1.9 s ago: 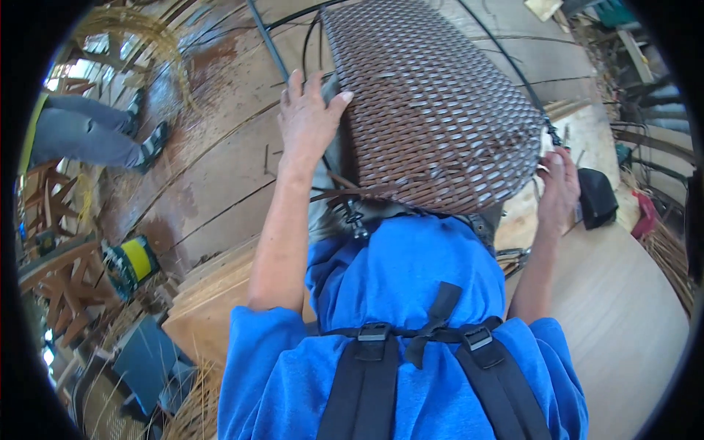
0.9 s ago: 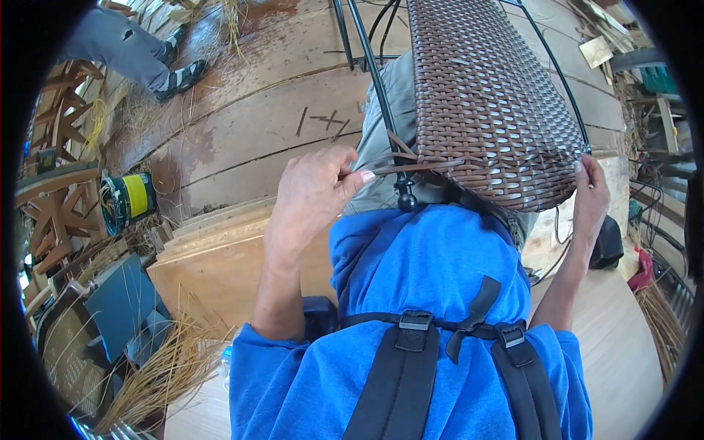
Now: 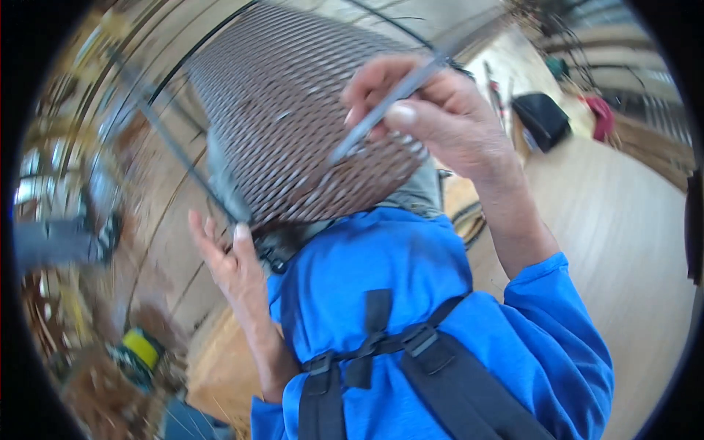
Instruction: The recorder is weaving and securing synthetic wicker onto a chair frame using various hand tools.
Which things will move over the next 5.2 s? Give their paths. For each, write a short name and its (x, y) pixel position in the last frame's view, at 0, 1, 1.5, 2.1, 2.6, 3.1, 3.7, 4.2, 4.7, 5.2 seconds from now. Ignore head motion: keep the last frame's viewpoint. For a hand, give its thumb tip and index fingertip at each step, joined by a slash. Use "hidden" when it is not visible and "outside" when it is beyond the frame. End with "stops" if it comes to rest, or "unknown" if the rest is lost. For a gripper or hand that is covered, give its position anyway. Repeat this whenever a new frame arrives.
brown wicker chair with metal frame: (303, 121) (303, 121) (303, 121) (303, 121) (303, 121) (303, 121) (303, 121) (303, 121) (322, 105) (325, 108)
long brown wicker strand: (398, 95) (221, 268) (215, 267) (228, 243) (218, 245) (222, 259) (231, 260) (245, 295) (226, 310) (178, 197)
black-handled curved weaving knife: hidden hidden hidden hidden hidden hidden (428, 247) (446, 232) (487, 193) (433, 226)
hammer with black grip: hidden (452, 208) (452, 208) (452, 208) (430, 227) (429, 233) (471, 192) (475, 200) stops
black shears nested with yellow pliers: (471, 223) (471, 223) (471, 223) (474, 220) (464, 226) (484, 214) (503, 187) stops
left hand: (238, 227)/(197, 211) (205, 239)/(194, 222) (207, 256)/(187, 232) (222, 229)/(215, 209) (230, 218)/(226, 208) (235, 217)/(224, 205) (247, 224)/(239, 218) (286, 263)/(266, 244) (287, 238)/(293, 212) (232, 191)/(263, 194)
right hand: (411, 96)/(382, 83) (495, 210)/(495, 215) (436, 215)/(444, 214) (477, 212)/(474, 215) (433, 267)/(434, 274) (451, 234)/(459, 231) (450, 226)/(456, 227) (460, 223)/(458, 220) (511, 158)/(495, 151) (456, 194)/(439, 201)

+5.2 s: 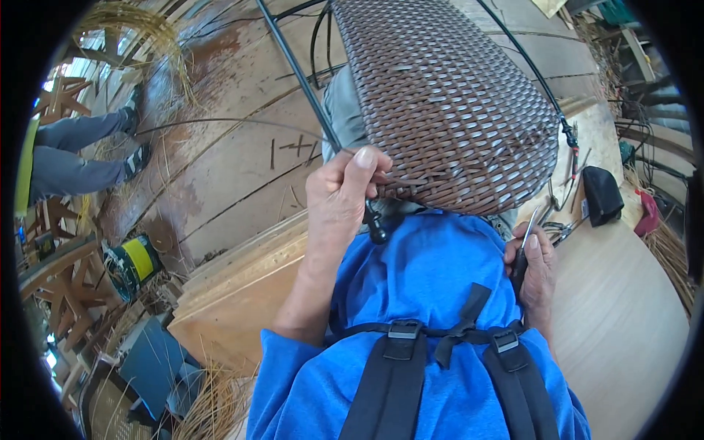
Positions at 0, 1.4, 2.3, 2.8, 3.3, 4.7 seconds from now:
long brown wicker strand: (297, 130) (294, 180) (349, 114) (351, 110) (339, 114) hidden
black-handled curved weaving knife: (524, 251) (526, 206) (557, 179) (558, 177) (561, 171) (545, 159)
left hand: (363, 150)/(384, 165) (400, 200)/(391, 200) (390, 212)/(387, 228) (385, 214)/(382, 232) (379, 215)/(375, 233) (350, 182)/(349, 211)
right hand: (538, 231)/(519, 231) (515, 218)/(511, 223) (547, 138)/(537, 150) (550, 140)/(539, 147) (543, 144)/(536, 156) (547, 124)/(537, 137)

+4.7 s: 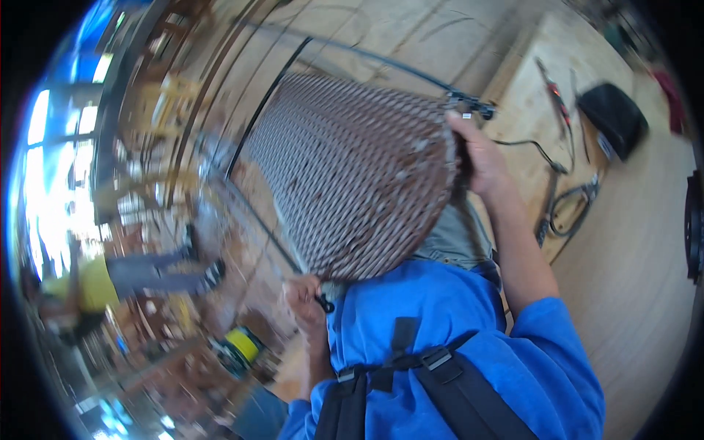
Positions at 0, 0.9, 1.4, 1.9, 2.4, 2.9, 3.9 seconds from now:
long brown wicker strand: hidden (293, 363) (285, 281) (270, 275) (312, 264) (310, 260) (303, 261)
black-handled curved weaving knife: (464, 156) (311, 343) (261, 308) (313, 256) (312, 291) (312, 287) (312, 280)
left hand: (285, 287)/(302, 299) (343, 339)/(327, 314) (269, 308)/(268, 298) (318, 267)/(319, 266) (308, 301)/(305, 303) (305, 304)/(307, 302) (314, 288)/(306, 297)
right hand: (451, 112)/(450, 135) (296, 339)/(290, 328) (267, 248)/(268, 256) (278, 276)/(284, 266) (319, 257)/(331, 256) (317, 253)/(331, 257) (307, 256)/(322, 259)

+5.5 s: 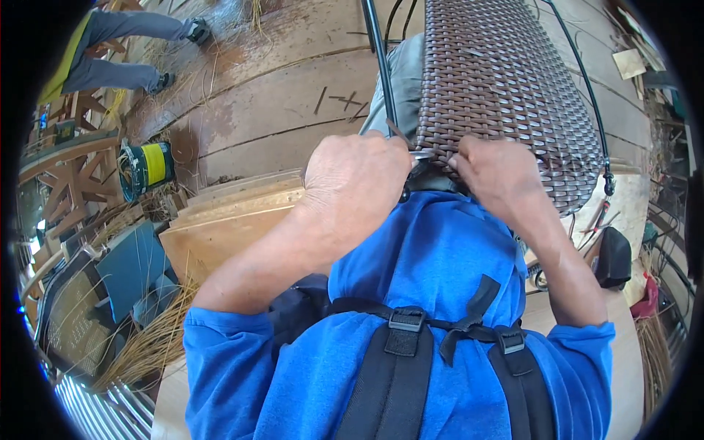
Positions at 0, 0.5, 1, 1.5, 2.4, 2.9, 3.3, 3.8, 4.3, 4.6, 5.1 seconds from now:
brown wicker chair with metal frame: (500, 97) (506, 93) (504, 95) (500, 109) (500, 109) (500, 109) (500, 109) (491, 119) stops
long brown wicker strand: (442, 159) (448, 164) (438, 157) (429, 152) (474, 155) (474, 155) (474, 155) (460, 161) (403, 165) stops
black-handled curved weaving knife: (416, 156) (416, 156) (416, 157) (417, 163) (413, 163) (206, 187) (484, 204) (596, 219) stops
left hand: (407, 166)/(381, 164) (413, 162)/(390, 160) (416, 168)/(392, 161) (412, 173)/(390, 173) (410, 179)/(383, 178) (164, 156)/(214, 176) (447, 207)/(428, 156) (438, 204)/(427, 196) (401, 165)/(400, 187) (385, 149)/(390, 182) (387, 147)/(388, 184)
right hand: (455, 159)/(475, 163) (457, 159)/(473, 160) (454, 158)/(467, 157) (446, 157)/(463, 151) (494, 117)/(503, 106) (574, 192)/(570, 182) (465, 247)/(474, 194) (588, 201)/(587, 197) stops

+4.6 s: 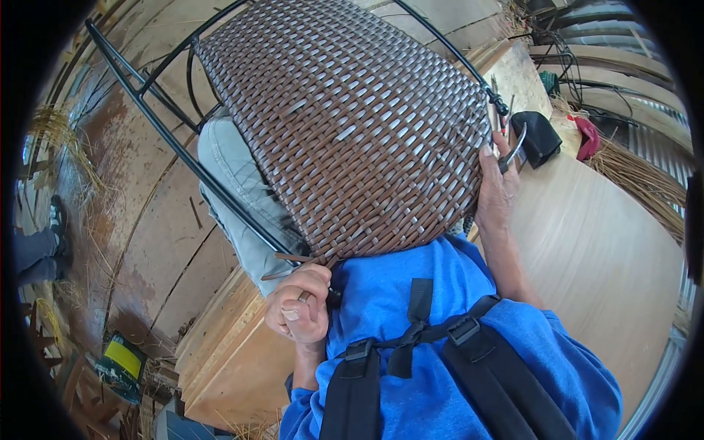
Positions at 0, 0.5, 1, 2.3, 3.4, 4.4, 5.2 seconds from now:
brown wicker chair with metal frame: (347, 126) (343, 126) (360, 133) (348, 121) (341, 113) (345, 119) (347, 127)
long brown wicker strand: (306, 295) (308, 295) (321, 289) (339, 268) (297, 270) hidden (299, 284)
black-handled curved weaving knife: (509, 157) (506, 158) (515, 153) (506, 155) (508, 151) (496, 113) (502, 103)
left hand: (288, 308)/(311, 306) (288, 305)/(311, 309) (308, 318)/(310, 321) (337, 271)/(337, 273) (281, 283)/(292, 299) unknown
right hand: (488, 148)/(492, 135) (484, 149)/(488, 134) (492, 143)/(494, 130) (487, 145)/(488, 133) (478, 150)/(509, 136) (471, 119)/(476, 133) (486, 103)/(477, 110)

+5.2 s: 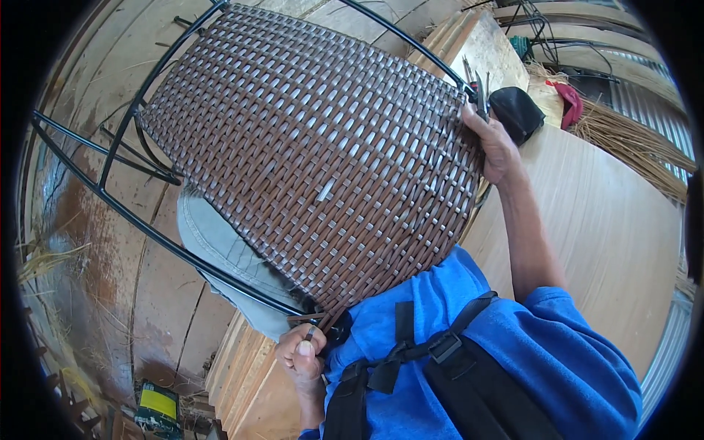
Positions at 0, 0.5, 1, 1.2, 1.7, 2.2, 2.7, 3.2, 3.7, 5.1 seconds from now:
brown wicker chair with metal frame: (319, 154) (321, 157) (365, 134) (372, 126) (351, 142) (329, 165) (322, 159) (317, 153) (338, 159) (403, 106)
long brown wicker strand: (309, 333) (296, 341) (294, 366) (293, 370) (310, 374) (301, 325) (323, 336) (316, 350) (309, 364) hidden
black-handled curved weaving knife: (482, 104) (474, 118) (466, 131) (459, 123) (462, 120) (467, 127) (474, 114) (482, 109) (474, 137) (459, 173)
left hand: (301, 345)/(310, 353) (289, 346)/(291, 357) (278, 344)/(284, 366) (275, 344)/(279, 371) (286, 338)/(289, 360) (299, 336)/(284, 335) (318, 347)/(324, 353) (353, 324)/(349, 318) (401, 280)/(392, 252) (434, 158)/(390, 107)
right hand: (465, 107)/(455, 115) (458, 117)/(444, 124) (455, 121)/(435, 121) (448, 116)/(434, 119) (452, 115)/(431, 120) (456, 122)/(435, 120) (456, 118)/(438, 118) (457, 110)/(445, 113) (464, 131)/(444, 133) (467, 159)/(437, 167)

